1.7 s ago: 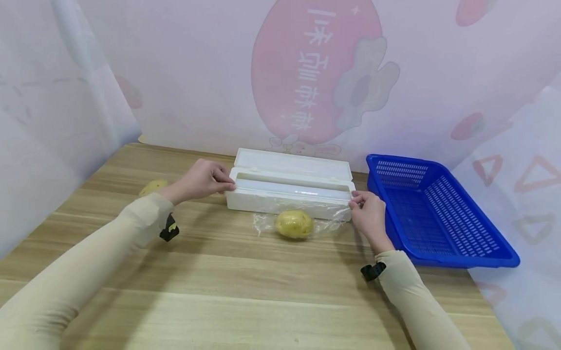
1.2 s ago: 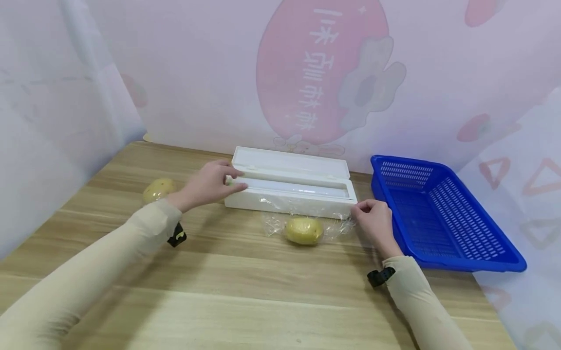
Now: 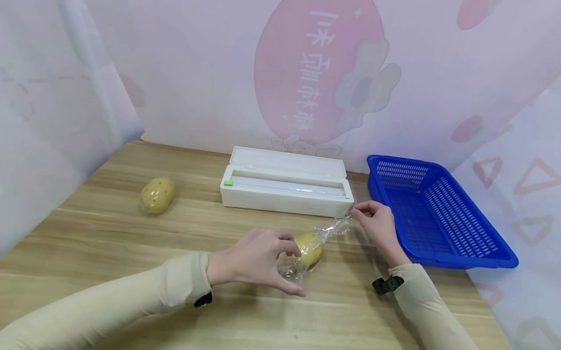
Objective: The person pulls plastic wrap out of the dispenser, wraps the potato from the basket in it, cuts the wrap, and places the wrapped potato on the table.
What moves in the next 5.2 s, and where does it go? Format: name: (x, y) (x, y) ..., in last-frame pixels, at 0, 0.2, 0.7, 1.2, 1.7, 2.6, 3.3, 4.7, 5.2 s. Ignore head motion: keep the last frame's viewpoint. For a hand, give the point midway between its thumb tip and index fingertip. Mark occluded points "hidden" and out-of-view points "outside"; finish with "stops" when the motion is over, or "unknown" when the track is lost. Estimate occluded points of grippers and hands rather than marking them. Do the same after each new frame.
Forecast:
clear plastic wrap sheet: (316, 243) (316, 243) (313, 243) (311, 244) (313, 250) stops
left hand: (290, 274) (282, 264) (271, 250) (259, 238) (260, 258) (249, 260) (253, 249) (248, 250) (281, 240)
right hand: (342, 210) (342, 209) (343, 213) (343, 222) (347, 235) (334, 258) (332, 257) (331, 262) (314, 238)

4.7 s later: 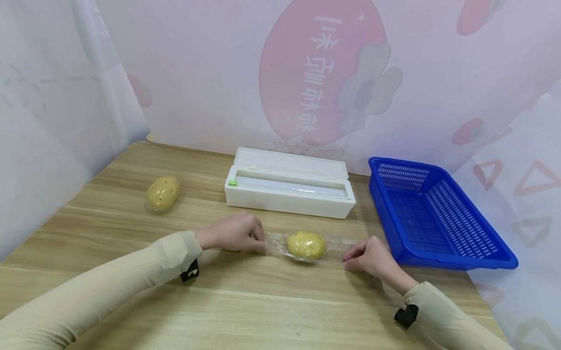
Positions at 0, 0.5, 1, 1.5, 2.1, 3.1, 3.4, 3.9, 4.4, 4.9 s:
clear plastic wrap sheet: (309, 247) (313, 249) (320, 260) (305, 267) (301, 266) (296, 260) (297, 260) (295, 259) (299, 249) (303, 247)
left hand: (252, 249) (285, 239) (286, 247) (287, 246) (286, 248) (274, 237) (275, 240) (277, 250) (287, 254) (294, 256)
right hand: (333, 262) (317, 237) (297, 237) (297, 238) (298, 241) (305, 245) (306, 254) (297, 274) (295, 250) (297, 244)

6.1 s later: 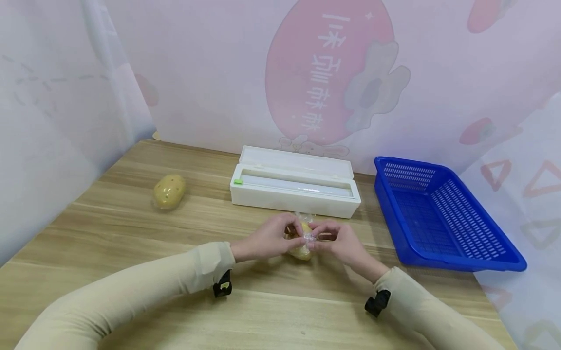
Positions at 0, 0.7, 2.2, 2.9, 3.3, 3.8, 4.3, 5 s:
clear plastic wrap sheet: (305, 237) (305, 240) (303, 240) (303, 241) (304, 240) (300, 242) (301, 240) (293, 253)
left hand: (293, 238) (296, 245) (294, 244) (294, 243) (293, 243) (289, 238) (273, 226) (284, 229)

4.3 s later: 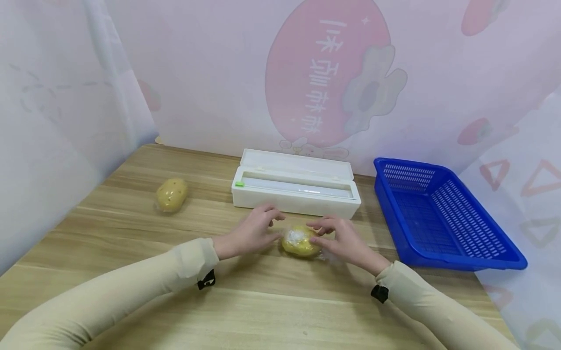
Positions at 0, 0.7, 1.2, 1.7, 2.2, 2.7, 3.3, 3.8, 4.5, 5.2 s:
clear plastic wrap sheet: (302, 241) (294, 253) (292, 253) (294, 252) (300, 245) (300, 245) (295, 249) stops
left hand: (274, 227) (285, 230) (272, 247) (275, 265) (281, 248) (281, 243) (289, 239) stops
right hand: (297, 232) (297, 236) (294, 236) (294, 236) (292, 239) (288, 244) (291, 236) (292, 237) (291, 239) (288, 230)

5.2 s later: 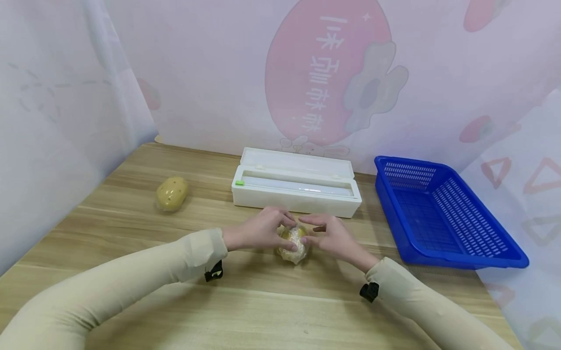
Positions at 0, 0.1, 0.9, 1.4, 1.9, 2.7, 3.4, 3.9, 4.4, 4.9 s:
left hand: (287, 236) (288, 237) (286, 236) (287, 235) (288, 236) (274, 241) (282, 232) (283, 226) (280, 218) (283, 233)
right hand: (289, 229) (288, 229) (289, 231) (289, 231) (289, 230) (290, 243) (289, 237) (290, 233) (293, 224) (291, 227)

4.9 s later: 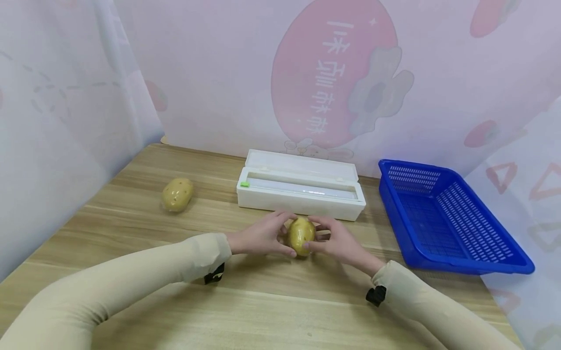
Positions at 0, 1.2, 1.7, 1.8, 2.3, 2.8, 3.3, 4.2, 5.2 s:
yellow potato: (302, 236) (298, 233) (298, 233) (298, 233) (299, 233) (298, 234) (297, 235) (273, 229) (215, 199)
clear plastic wrap sheet: (302, 236) (298, 233) (298, 233) (298, 233) (299, 233) (298, 234) (297, 235) (273, 230) (215, 200)
left hand: (287, 235) (289, 236) (289, 237) (289, 237) (289, 237) (288, 242) (287, 235) (266, 231) (207, 199)
right hand: (295, 229) (290, 233) (290, 234) (290, 234) (287, 235) (285, 240) (288, 234) (301, 229) (301, 236)

